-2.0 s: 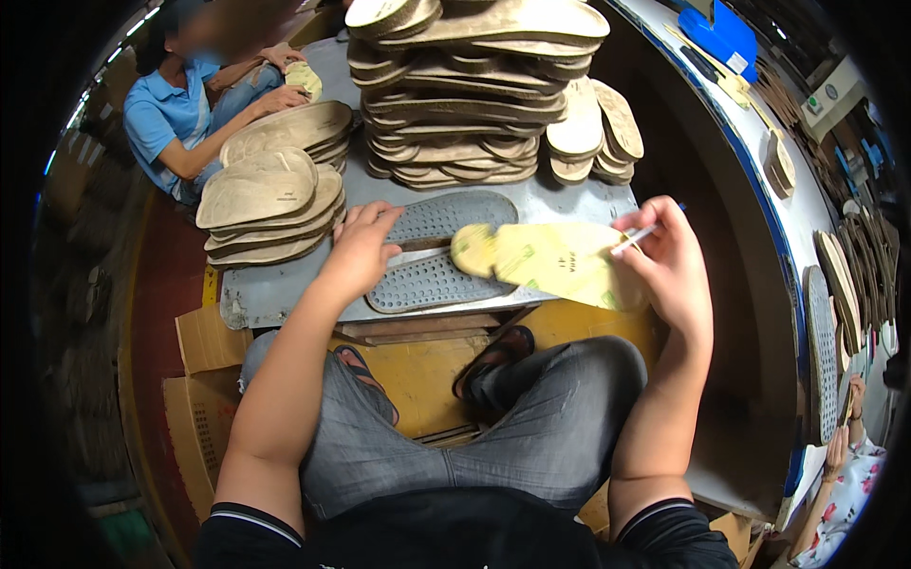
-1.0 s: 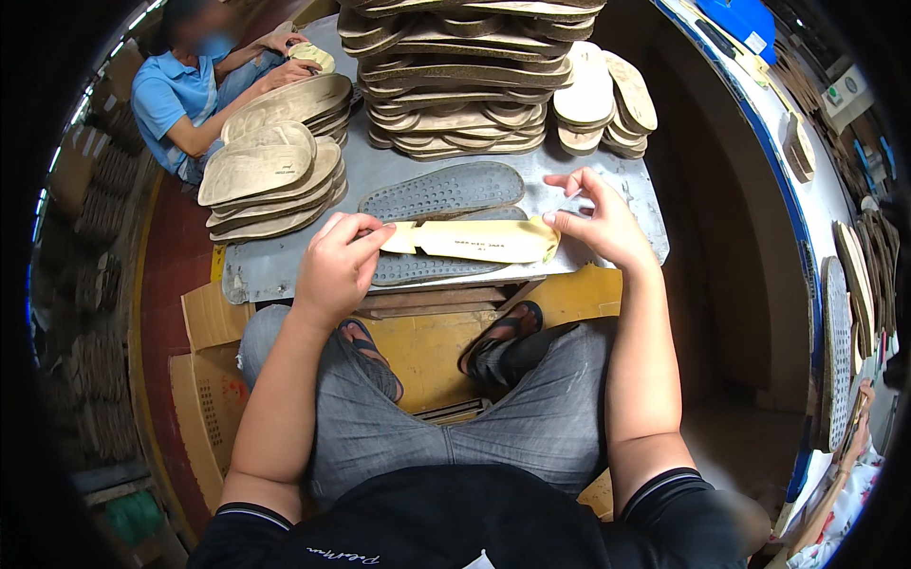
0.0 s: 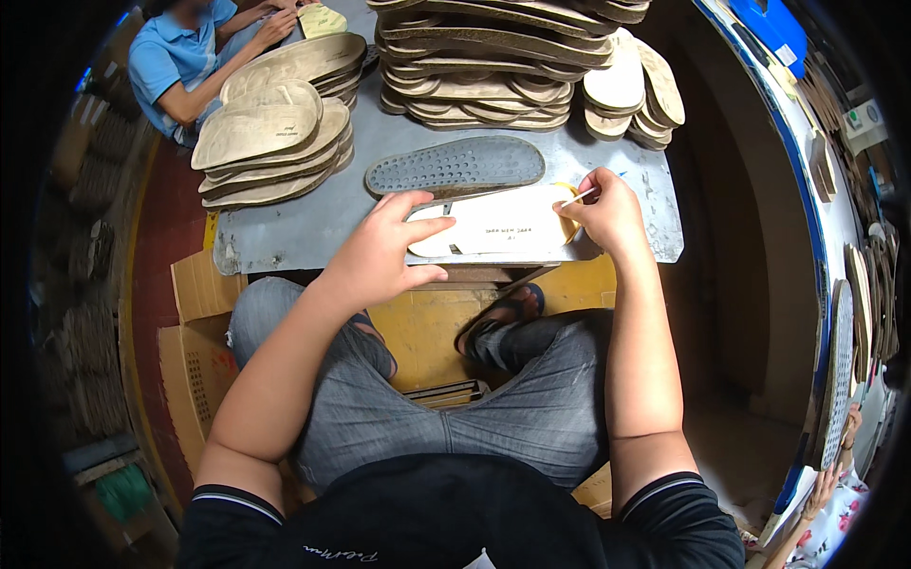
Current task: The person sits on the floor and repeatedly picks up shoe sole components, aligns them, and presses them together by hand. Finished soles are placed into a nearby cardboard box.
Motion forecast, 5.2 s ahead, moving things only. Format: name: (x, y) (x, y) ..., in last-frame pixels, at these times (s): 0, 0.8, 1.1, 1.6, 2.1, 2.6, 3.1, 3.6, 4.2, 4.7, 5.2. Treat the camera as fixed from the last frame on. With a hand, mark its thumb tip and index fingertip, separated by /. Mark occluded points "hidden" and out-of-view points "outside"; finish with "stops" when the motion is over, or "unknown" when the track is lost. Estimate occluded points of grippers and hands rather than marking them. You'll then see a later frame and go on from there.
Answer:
yellow notched sole template: (492, 222) (481, 224) (479, 226) (469, 230) (464, 233) (468, 231) (464, 229) (466, 230) (535, 209) stops
thin marking pen: (576, 198) (565, 196) (567, 150) (459, 187) (461, 175) (450, 184) (454, 174) (453, 175) (461, 211) (451, 220) (450, 220)
left hand: (433, 260)/(453, 218) (425, 257)/(440, 224) (425, 256)/(438, 228) (432, 263)/(441, 233) (429, 264)/(441, 232) (429, 264)/(441, 231) (428, 263)/(439, 232) (428, 262)/(438, 229) (428, 262)/(436, 233) stops
right hand: (558, 210)/(585, 199) (555, 200)/(576, 183) (556, 132)/(527, 135) (450, 193)/(449, 197) (444, 190)/(448, 189) (440, 194)/(446, 195) (441, 189)/(445, 191) (439, 190)/(443, 191) (448, 242)/(450, 243) stops

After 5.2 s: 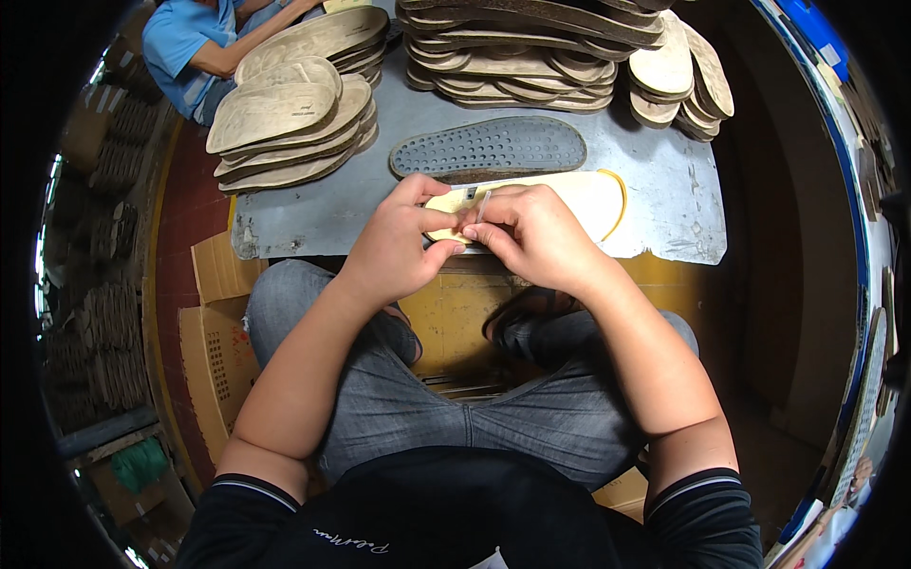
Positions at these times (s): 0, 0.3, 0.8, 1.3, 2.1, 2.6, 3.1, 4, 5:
yellow notched sole template: (576, 202) (577, 199) (576, 201) (579, 202) (516, 197) (642, 155) (662, 190) (656, 184) (532, 146)
thin marking pen: (481, 206) (486, 212) (486, 217) (485, 209) (557, 189) (548, 175) (540, 164) (688, 179) (603, 145)
grey-tread cork sole: hidden hidden hidden hidden (490, 233) (531, 213) (433, 284) (483, 228) (483, 228)
grey-tread cork sole: (487, 148) (487, 148) (487, 148) (487, 148) (487, 148) (487, 148) (475, 150) (499, 152) (489, 168)
left hand: (456, 250)/(464, 222) (455, 249)/(465, 220) (455, 247)/(466, 218) (455, 249)/(465, 219) (471, 222)/(472, 165) (495, 260)/(531, 190) (415, 364)/(429, 272) (431, 177)/(420, 127) (441, 180)/(439, 106)
right hand: (473, 234)/(476, 233) (479, 238)/(474, 237) (482, 240)/(480, 240) (478, 230)/(480, 229) (549, 208)/(549, 163) (639, 195)/(676, 178) (524, 174)/(527, 131) (651, 245)/(682, 204) (592, 134)/(606, 122)

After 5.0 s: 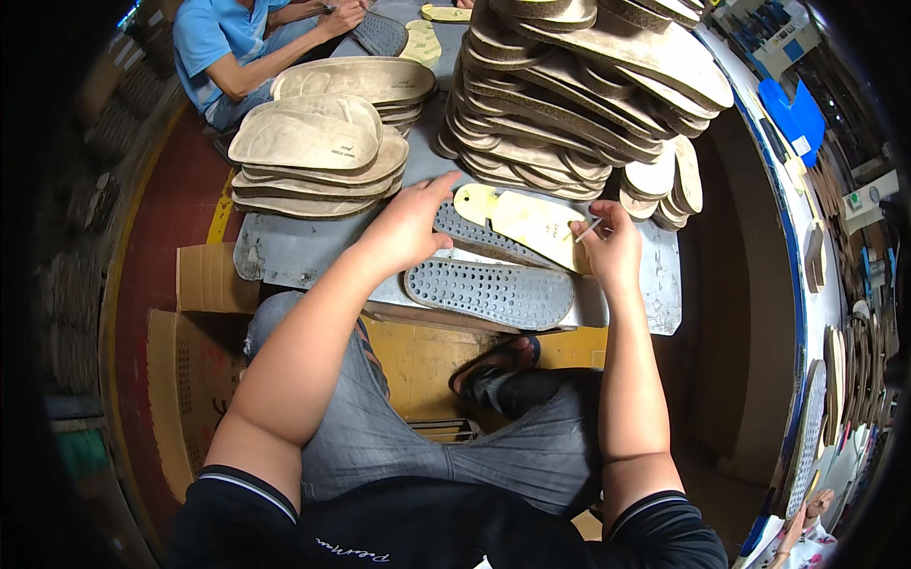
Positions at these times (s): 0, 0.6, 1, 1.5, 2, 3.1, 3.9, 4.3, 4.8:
yellow notched sole template: (530, 225) (519, 237) (518, 236) (516, 237) (511, 235) (497, 234) (562, 237) stops
thin marking pen: (588, 230) (599, 255) (599, 253) (587, 252) (582, 250) hidden (499, 184) stops
grey-tread cork sole: (491, 239) (510, 261) (511, 259) (508, 259) (501, 259) hidden hidden hidden hidden
left hand: (448, 244)/(460, 177) (449, 250)/(471, 200) (456, 251)/(469, 223) (455, 252)/(467, 226) (454, 256)/(467, 227) stops
right hand: (580, 221)/(594, 211) (585, 247)/(597, 243) (576, 250)/(594, 244) (567, 246)/(588, 239) (561, 245)/(585, 238) (505, 204)/(496, 211) (480, 200)/(483, 201) stops

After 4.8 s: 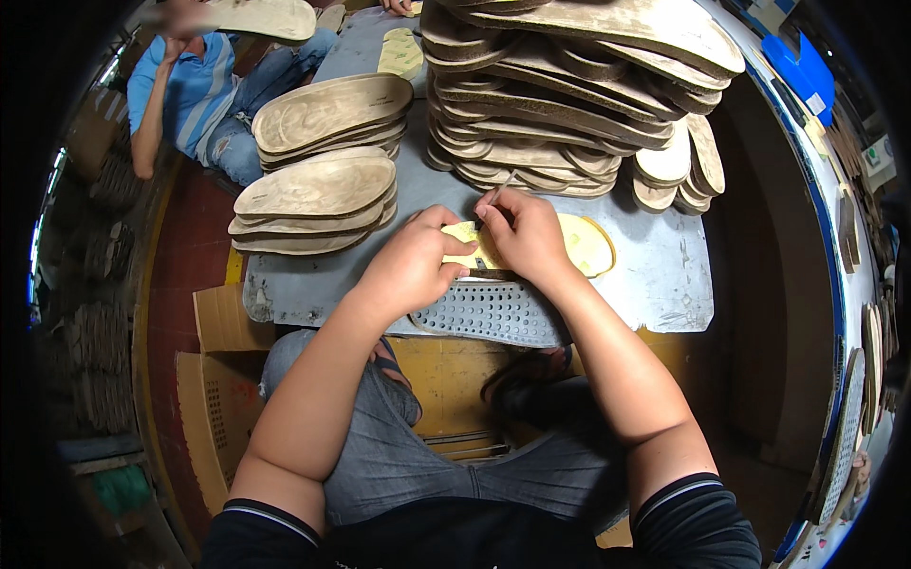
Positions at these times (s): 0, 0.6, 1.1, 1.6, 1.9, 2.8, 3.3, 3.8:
yellow notched sole template: (575, 245) (582, 245) (569, 243) (570, 244) (568, 244) (516, 228) (656, 260) (662, 278)
thin marking pen: (497, 195) (510, 190) (497, 238) (493, 229) (492, 229) (576, 237) (555, 281) (533, 325)
grey-tread cork sole: hidden hidden hidden hidden hidden (506, 262) (529, 251) (491, 232)
left hand: (457, 272)/(471, 249) (459, 271)/(473, 246) (458, 269)/(472, 248) (458, 271)/(470, 250) (459, 270)/(472, 249) (479, 250)/(485, 198) (486, 271)/(503, 206) (463, 262)/(476, 200)
right hand: (479, 208)/(483, 209) (487, 207)/(489, 211) (483, 255)/(486, 254) (480, 249)/(486, 249) (479, 250)/(487, 249) (550, 263)/(566, 215) (633, 279)/(675, 263) (534, 332)/(523, 302)

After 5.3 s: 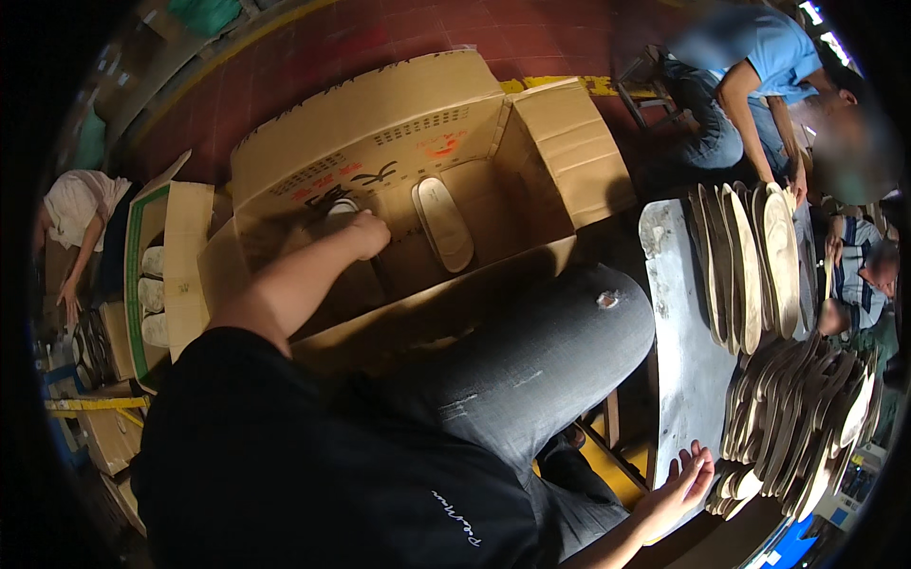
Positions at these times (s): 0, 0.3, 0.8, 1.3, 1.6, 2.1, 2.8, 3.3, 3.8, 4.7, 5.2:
grey-tread cork sole: (342, 213) (375, 232) (387, 234) (386, 231) (367, 218) hidden hidden hidden hidden hidden hidden
grey-tread cork sole: (346, 205) (391, 282) (405, 244) (408, 268) hidden hidden hidden hidden hidden hidden hidden
grey-tread cork sole: (748, 482) (748, 482) (748, 482) (748, 482) (748, 482) (748, 482) (748, 482) (758, 478) (759, 473) (692, 485) (723, 522)
grey-tread cork sole: hidden hidden hidden hidden hidden hidden hidden hidden (736, 463) (670, 464) (677, 422)
left hand: (367, 245)/(372, 244) (398, 241)/(404, 226) (412, 262)/(369, 231) (410, 246)/(358, 239) (409, 234)/(370, 212) (684, 356)/(691, 355) (683, 429)/(693, 415) (676, 429)/(687, 418) (667, 430)/(679, 418) (722, 449)/(694, 444) (686, 430)/(715, 414)
right hand: (702, 460)/(701, 450) (700, 450)/(702, 442) (679, 457)/(683, 450) (680, 475)/(682, 466) (681, 493)/(692, 488) (665, 527)/(668, 527) (709, 500)/(707, 511) (743, 461)/(745, 482) (746, 458)/(746, 477) (661, 522)/(658, 531) (710, 558)/(708, 564)

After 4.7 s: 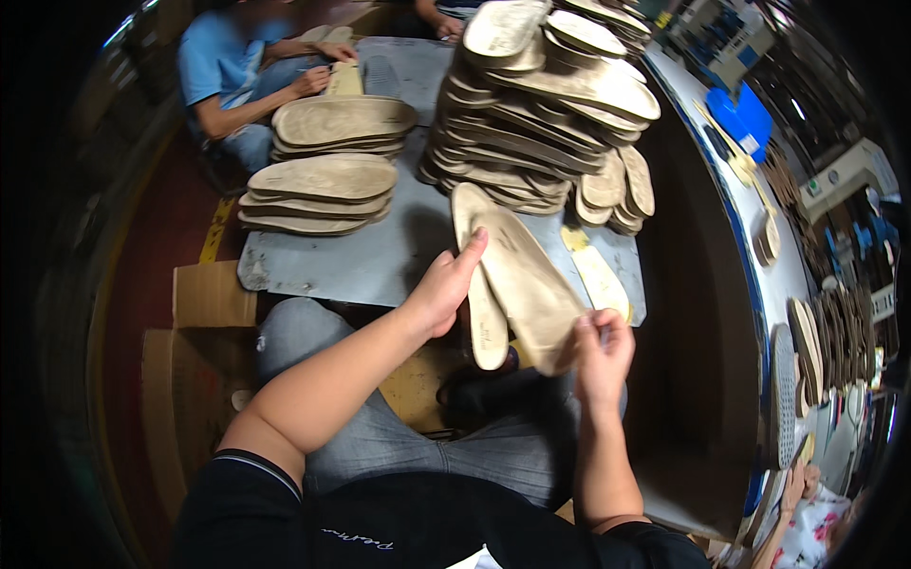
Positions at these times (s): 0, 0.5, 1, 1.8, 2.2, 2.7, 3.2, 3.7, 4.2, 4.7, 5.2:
thin marking pen: hidden (679, 280) (548, 215) (530, 270) (509, 262) (514, 280) (581, 283) (609, 271) hidden hidden hidden
grey-tread cork sole: (524, 282) (582, 251) (480, 235) (475, 255) (460, 247) (454, 274) (467, 281) (470, 285) (477, 284) (481, 293) (511, 297)
grey-tread cork sole: (484, 306) (442, 285) (456, 289) (478, 314) (476, 304) (460, 214) (479, 226) (485, 230) (485, 230) (464, 233) (461, 246)
left hand: (488, 236)/(496, 259) (463, 272)/(465, 230) (412, 313)/(434, 255) (448, 313)/(444, 303) (445, 296)/(432, 295) (413, 224)/(408, 239) (458, 213)/(440, 197) (443, 279)/(461, 228) (462, 284)/(479, 235) (478, 330)/(484, 264) (521, 329)/(490, 268)
right hand: (582, 318)/(592, 324) (656, 265)/(662, 270) (526, 211)/(532, 213) (510, 284)/(515, 262) (487, 276)/(499, 257) (505, 306)/(513, 275) (561, 286)/(574, 281) (592, 268)/(610, 270) (600, 322)/(623, 301) (632, 296)/(633, 286) (629, 290)/(628, 279)

